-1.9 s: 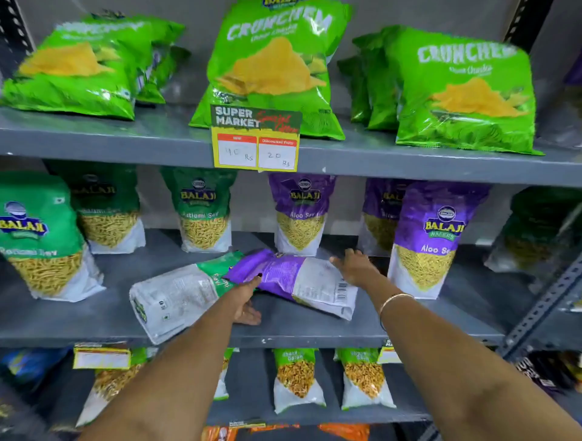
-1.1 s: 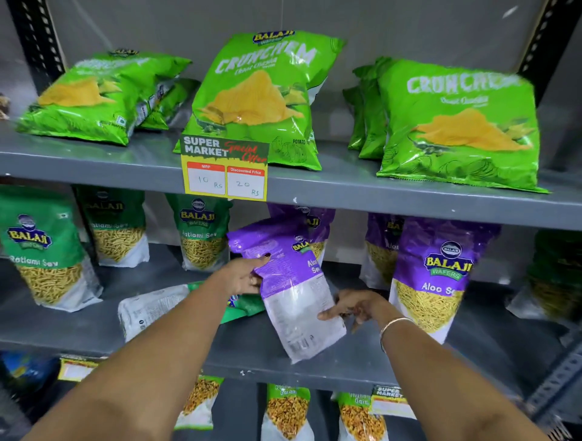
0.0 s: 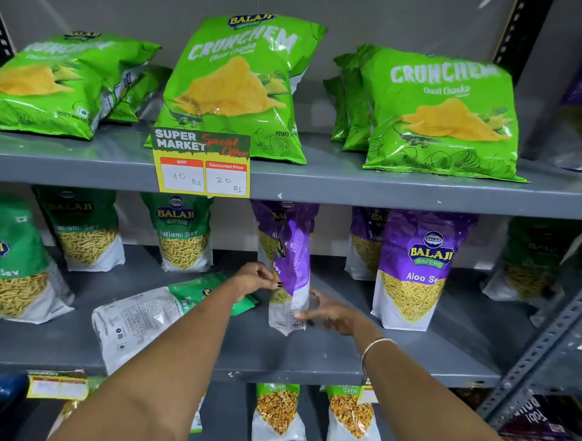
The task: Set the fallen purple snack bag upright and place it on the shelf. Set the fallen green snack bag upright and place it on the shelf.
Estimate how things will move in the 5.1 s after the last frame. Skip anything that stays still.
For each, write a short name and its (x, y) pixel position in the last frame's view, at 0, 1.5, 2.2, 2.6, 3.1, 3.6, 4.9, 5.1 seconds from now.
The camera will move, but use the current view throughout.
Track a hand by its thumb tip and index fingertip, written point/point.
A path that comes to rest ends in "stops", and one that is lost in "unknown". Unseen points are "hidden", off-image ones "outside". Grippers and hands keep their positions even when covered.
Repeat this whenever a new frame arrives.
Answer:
purple Aloo Sev snack bag: (291, 273) (299, 260) stops
green Ratlami Sev snack bag: (164, 314) (170, 319) (149, 294) (159, 256) (156, 256) (156, 262) (175, 255) (175, 255)
left hand: (277, 291)/(275, 280) (168, 282)/(160, 290) (113, 312)/(106, 301) (137, 291)/(134, 273) (123, 295)/(132, 287) (146, 295)/(153, 265) (87, 306)/(68, 319) (19, 314)/outside
right hand: (296, 316)/(297, 299) (254, 324)/(265, 341) (172, 275)/(179, 281) (173, 252)/(188, 241) (165, 290)/(178, 292) (145, 306)/(167, 277) (163, 324)/(157, 330) (78, 319)/(80, 322)

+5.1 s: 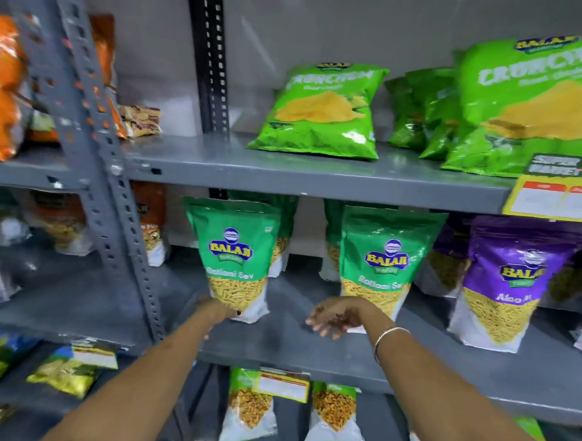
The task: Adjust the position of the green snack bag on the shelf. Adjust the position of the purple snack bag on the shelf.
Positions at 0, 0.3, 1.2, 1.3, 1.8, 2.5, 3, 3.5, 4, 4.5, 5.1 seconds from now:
purple Aloo Sev snack bag: (509, 285) (509, 285) (509, 285) (509, 285) (509, 285) (509, 285) (509, 285) (509, 285) (505, 287) (510, 299) (530, 316)
green Ratlami Sev snack bag: (384, 268) (384, 268) (384, 268) (384, 268) (384, 268) (382, 287) (382, 299) stops
green Ratlami Sev snack bag: (234, 258) (235, 257) (235, 284) (236, 285) (231, 283) stops
left hand: (246, 314)/(215, 305) (223, 306)/(214, 283) (227, 341)/(216, 307) (219, 351)/(208, 319) (331, 342)/(322, 338) (359, 337)/(337, 321) (362, 352)/(340, 332) (357, 375)/(332, 364) (494, 340)/(454, 315) (511, 356)/(463, 341) (528, 375)/(480, 352)
right hand: (308, 325)/(310, 327) (244, 302)/(261, 286) (244, 332)/(262, 309) (246, 333)/(267, 308) (373, 325)/(397, 314) (384, 342)/(391, 314) (384, 357)/(395, 324) (405, 358)/(427, 331) (518, 329)/(534, 312) (535, 358)/(530, 329) (550, 380)/(540, 348)

